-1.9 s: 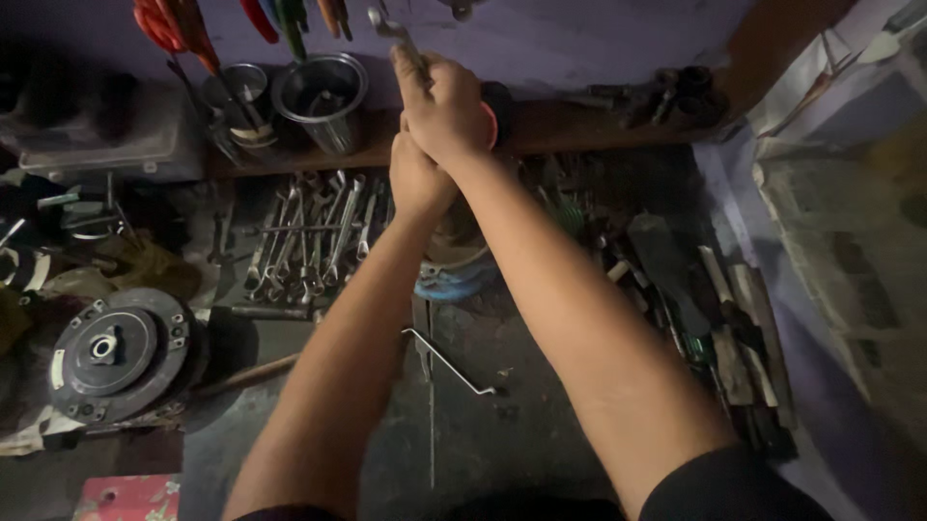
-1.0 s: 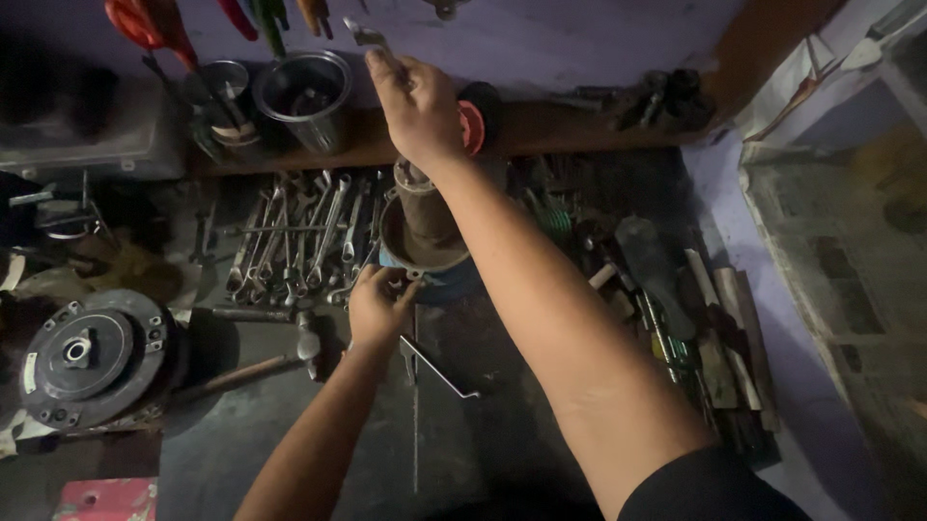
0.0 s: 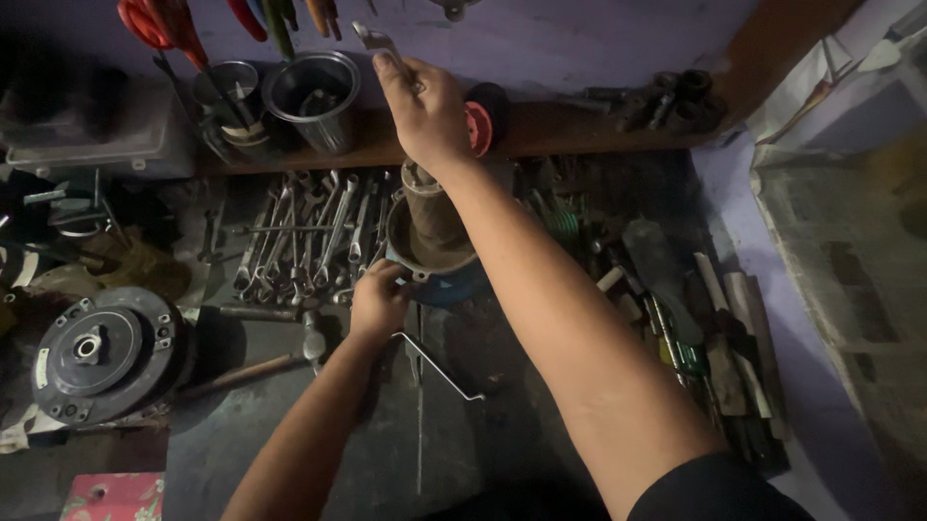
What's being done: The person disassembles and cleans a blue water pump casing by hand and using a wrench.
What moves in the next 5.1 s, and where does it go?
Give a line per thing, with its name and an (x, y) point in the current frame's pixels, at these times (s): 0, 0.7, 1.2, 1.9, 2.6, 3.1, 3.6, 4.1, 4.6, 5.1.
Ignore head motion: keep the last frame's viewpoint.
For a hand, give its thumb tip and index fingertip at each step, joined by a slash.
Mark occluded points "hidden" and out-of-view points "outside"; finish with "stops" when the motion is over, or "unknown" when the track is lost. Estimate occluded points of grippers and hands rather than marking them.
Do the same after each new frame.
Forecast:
left hand: (413, 287)/(412, 271) (418, 287)/(401, 271) (416, 284)/(404, 273) (418, 287)/(409, 276) (421, 286)/(391, 260) stops

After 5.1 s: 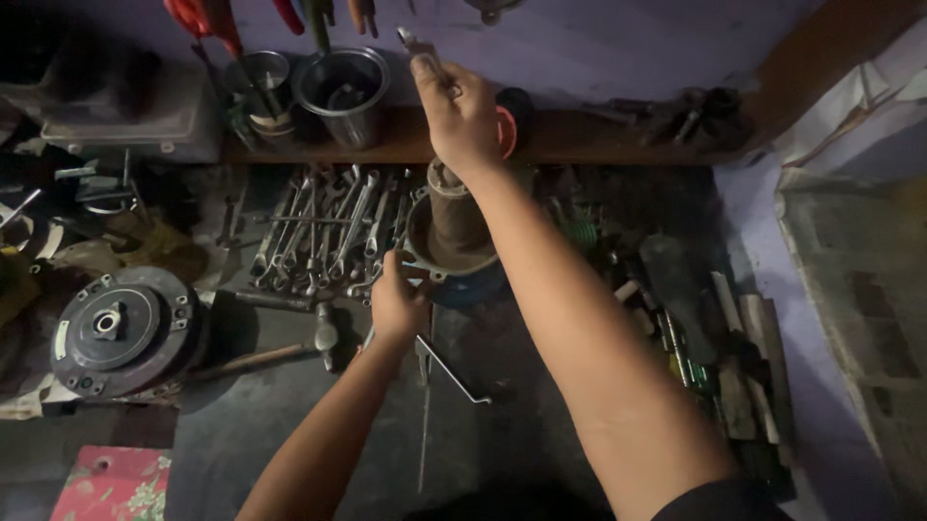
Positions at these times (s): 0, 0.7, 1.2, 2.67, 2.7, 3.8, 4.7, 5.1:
silver ring wrench: (440, 72) (444, 69) (443, 70) (445, 77) (445, 77) (516, 126) (480, 296) (474, 309)
left hand: (430, 283)/(408, 261) (435, 282)/(413, 262) (438, 284)/(423, 277) (418, 264)/(413, 246) (414, 251)/(406, 229) (491, 189)/(475, 152) (493, 208)/(484, 167) (497, 210)/(481, 175)
right hand: (417, 65)/(431, 105) (421, 63)/(431, 101) (421, 62)/(431, 100) (422, 67)/(434, 105) (422, 67)/(434, 105) (504, 122)/(509, 118) (458, 288)/(469, 309) (455, 292)/(462, 320)

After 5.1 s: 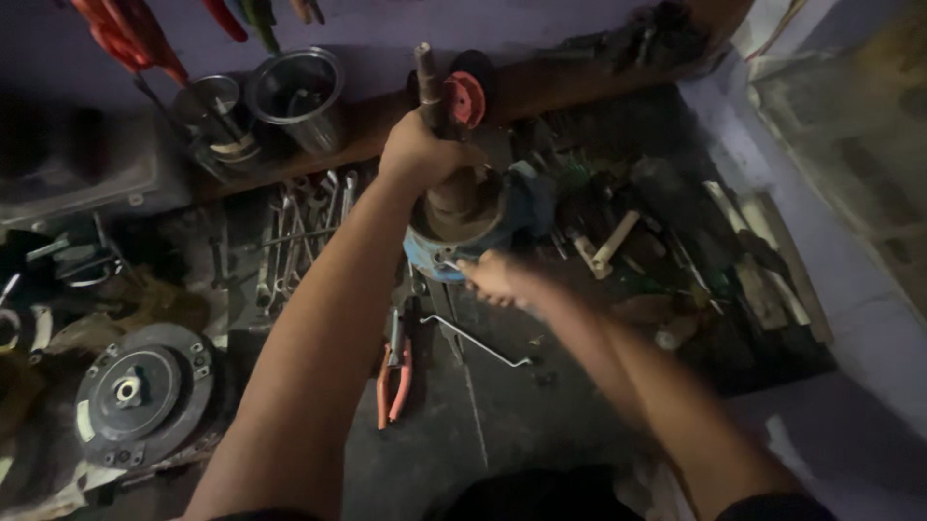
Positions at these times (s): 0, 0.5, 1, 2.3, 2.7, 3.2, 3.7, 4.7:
silver ring wrench: (481, 275) (418, 335) (550, 295) (490, 242) (494, 279) (456, 315) (508, 264) (494, 237)
left hand: (480, 163)/(455, 133) (475, 156)/(449, 124) (470, 148)/(439, 116) (468, 151)/(437, 119) (472, 151)/(440, 118) (470, 147)/(439, 110) (473, 146)/(444, 113) (472, 137)/(441, 110)
right hand: (458, 263)/(472, 289) (429, 273)/(416, 291) (543, 300)/(557, 303) (487, 243)/(518, 254) (489, 273)/(510, 297) (454, 303)/(457, 334) (512, 257)/(512, 270) (487, 237)/(507, 248)

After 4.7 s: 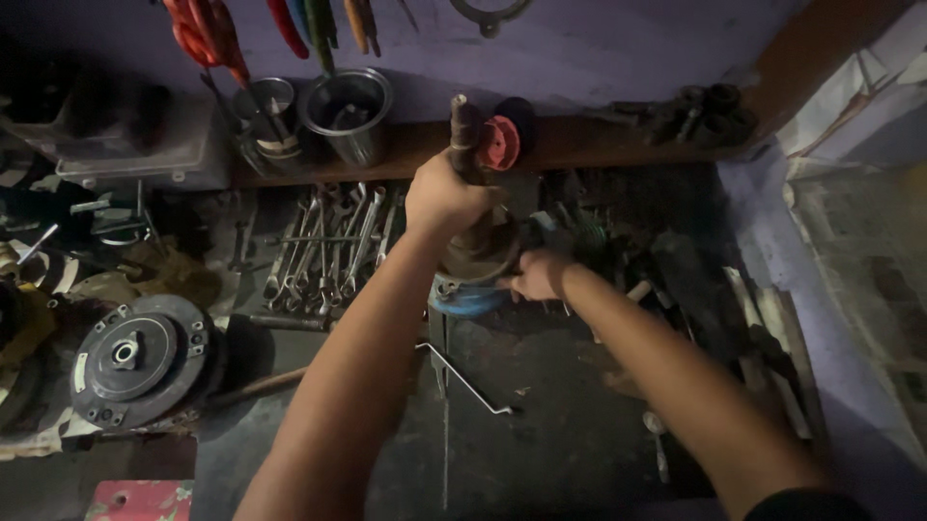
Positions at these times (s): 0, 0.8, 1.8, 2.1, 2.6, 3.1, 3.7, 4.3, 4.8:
silver ring wrench: (510, 287) (489, 333) (539, 338) (510, 308) (506, 294) (505, 287) (506, 302) (509, 314) (487, 349)
right hand: (503, 285)/(521, 299) (485, 322)/(493, 352) (531, 339)/(540, 351) (504, 305)/(529, 322) (490, 295)/(520, 308) (503, 287)/(547, 300) (501, 293)/(540, 309) (505, 305)/(541, 337) (488, 348)/(475, 376)

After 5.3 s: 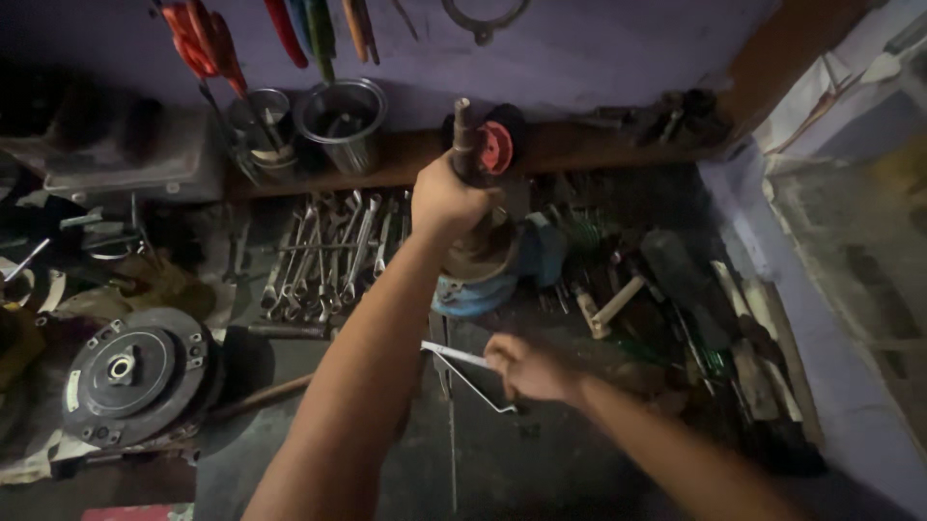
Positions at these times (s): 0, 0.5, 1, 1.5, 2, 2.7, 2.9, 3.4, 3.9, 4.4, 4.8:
silver ring wrench: (485, 363) (511, 312) (512, 317) (513, 293) (520, 292) (512, 280) (511, 282) (511, 285) (514, 304) (507, 323) (477, 360)
right hand: (487, 360)/(486, 369) (514, 309)/(526, 327) (511, 308)/(532, 339) (509, 292)/(534, 309) (524, 290)/(546, 303) (512, 278)/(535, 290) (509, 279)/(536, 294) (512, 283)/(540, 303) (515, 301)/(541, 325) (508, 321)/(525, 356) (482, 355)/(469, 376)

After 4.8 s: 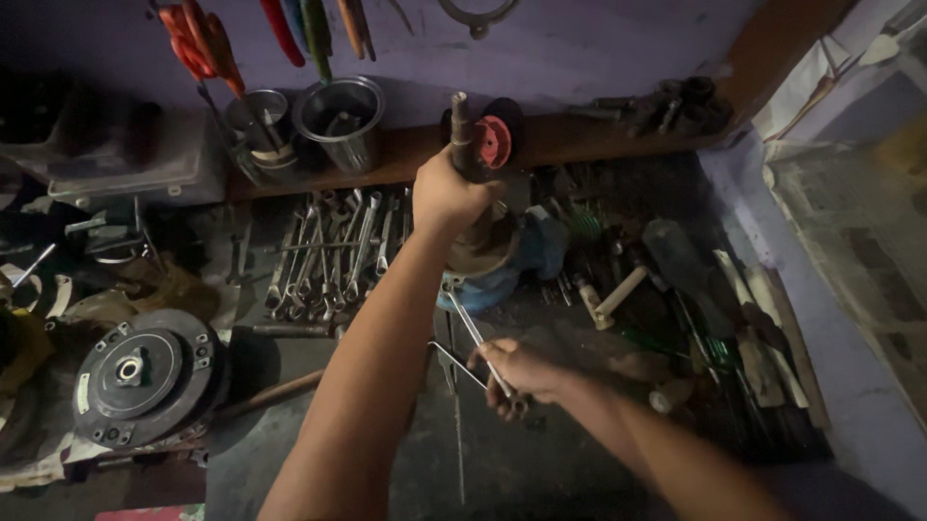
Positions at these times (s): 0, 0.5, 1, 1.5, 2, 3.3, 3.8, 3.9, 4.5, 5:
blue water pump casing with rusty shaft: (482, 242) (481, 241) (483, 244) (490, 240) (494, 235) (469, 264) (456, 306) (444, 300) (452, 296) (546, 266)
silver ring wrench: (481, 347) (432, 339) (569, 341) (587, 341) (598, 356) (559, 320) stops
left hand: (502, 188)/(478, 158) (501, 191)/(479, 165) (501, 190)/(480, 159) (504, 183)/(477, 155) (502, 175)/(477, 154) (450, 214)/(439, 239) (413, 349)/(415, 342) (344, 329)/(364, 340) (269, 301)/(296, 329) (398, 225)/(419, 235)
right hand: (486, 343)/(474, 365) (397, 356)/(390, 368) (559, 338)/(552, 332) (554, 369)/(540, 333) (547, 377)/(534, 369) (573, 246)/(563, 249) (576, 313)/(581, 281) (580, 304)/(587, 263) (573, 265)/(582, 220) (630, 220)/(657, 177)

